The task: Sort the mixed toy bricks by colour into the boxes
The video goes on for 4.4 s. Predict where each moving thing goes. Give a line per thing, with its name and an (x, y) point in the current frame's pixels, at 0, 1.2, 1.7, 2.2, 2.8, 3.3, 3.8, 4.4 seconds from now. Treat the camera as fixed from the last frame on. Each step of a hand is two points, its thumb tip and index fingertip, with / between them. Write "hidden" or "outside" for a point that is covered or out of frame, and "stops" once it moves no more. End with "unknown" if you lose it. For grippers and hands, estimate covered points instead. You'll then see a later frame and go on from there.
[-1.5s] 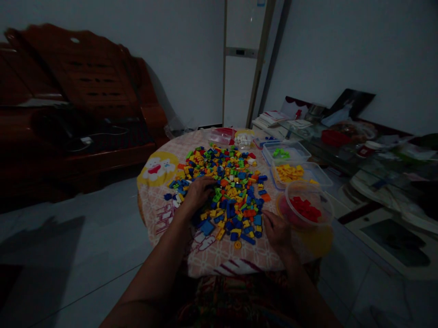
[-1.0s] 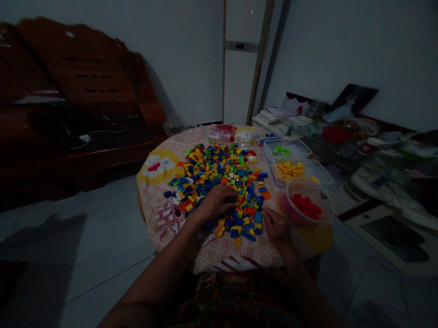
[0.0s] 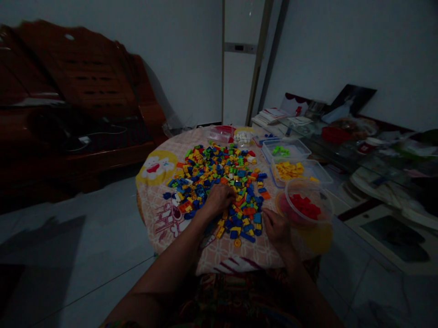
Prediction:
small yellow toy brick: (233, 194) (273, 174) hidden hidden hidden hidden hidden hidden
small yellow toy brick: hidden hidden hidden (236, 186) (279, 168) hidden hidden hidden
left hand: (232, 198)/(235, 199) (271, 180)/(275, 171) (230, 189)/(235, 186) (236, 188)/(236, 187) (276, 172)/(279, 165) (227, 182)/(231, 179) (229, 193)/(229, 191) (230, 188)/(230, 188)

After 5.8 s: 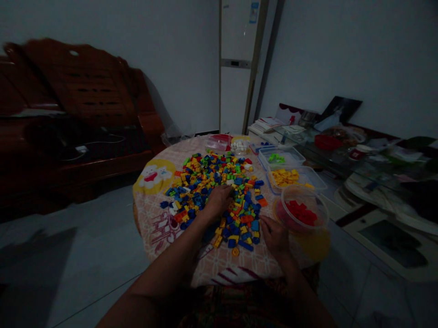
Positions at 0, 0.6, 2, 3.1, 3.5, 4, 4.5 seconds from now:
left hand: (230, 198)/(235, 190) (232, 198)/(238, 192) (225, 191)/(229, 191) unknown

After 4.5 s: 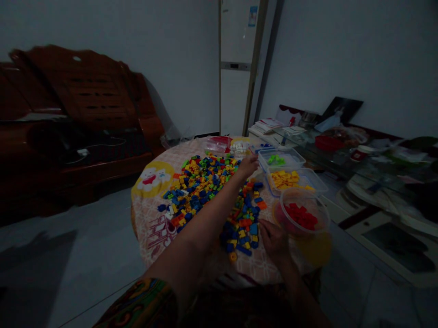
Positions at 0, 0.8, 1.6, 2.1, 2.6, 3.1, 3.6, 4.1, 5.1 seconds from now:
small green toy brick: hidden hidden hidden (222, 185) (270, 159) hidden hidden hidden hidden

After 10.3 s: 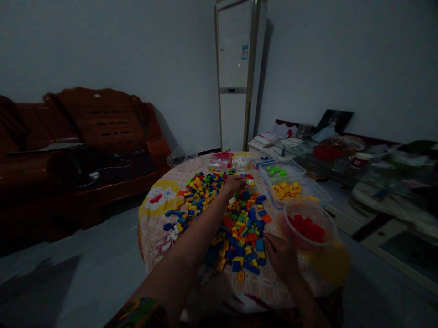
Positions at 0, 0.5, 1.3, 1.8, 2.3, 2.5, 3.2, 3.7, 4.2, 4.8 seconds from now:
left hand: (250, 179)/(248, 180) (252, 200)/(254, 195) (191, 205)/(193, 201) (187, 201)/(189, 197) (199, 216)/(203, 211) (186, 210)/(191, 204) (186, 214)/(189, 210) (166, 214)/(174, 208) (175, 219)/(178, 213) (202, 204)/(205, 199)

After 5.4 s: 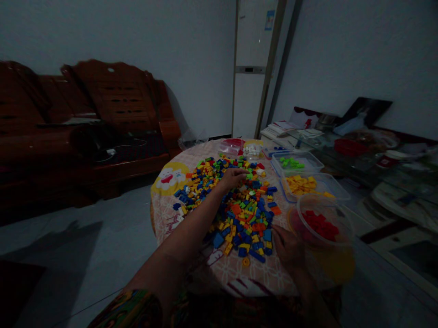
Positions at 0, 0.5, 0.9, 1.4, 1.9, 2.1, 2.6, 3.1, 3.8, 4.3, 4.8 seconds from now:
small green toy brick: (247, 175) (278, 160) hidden hidden hidden hidden hidden hidden hidden hidden hidden
left hand: (247, 176)/(248, 174) (281, 160)/(280, 156) (227, 170)/(227, 166) (220, 191)/(223, 188) (206, 188)/(209, 184) (207, 189)/(210, 184) (210, 186)/(213, 181) (223, 195)/(225, 190) (240, 211)/(245, 207) (254, 223)/(257, 219) (258, 214)/(253, 209)

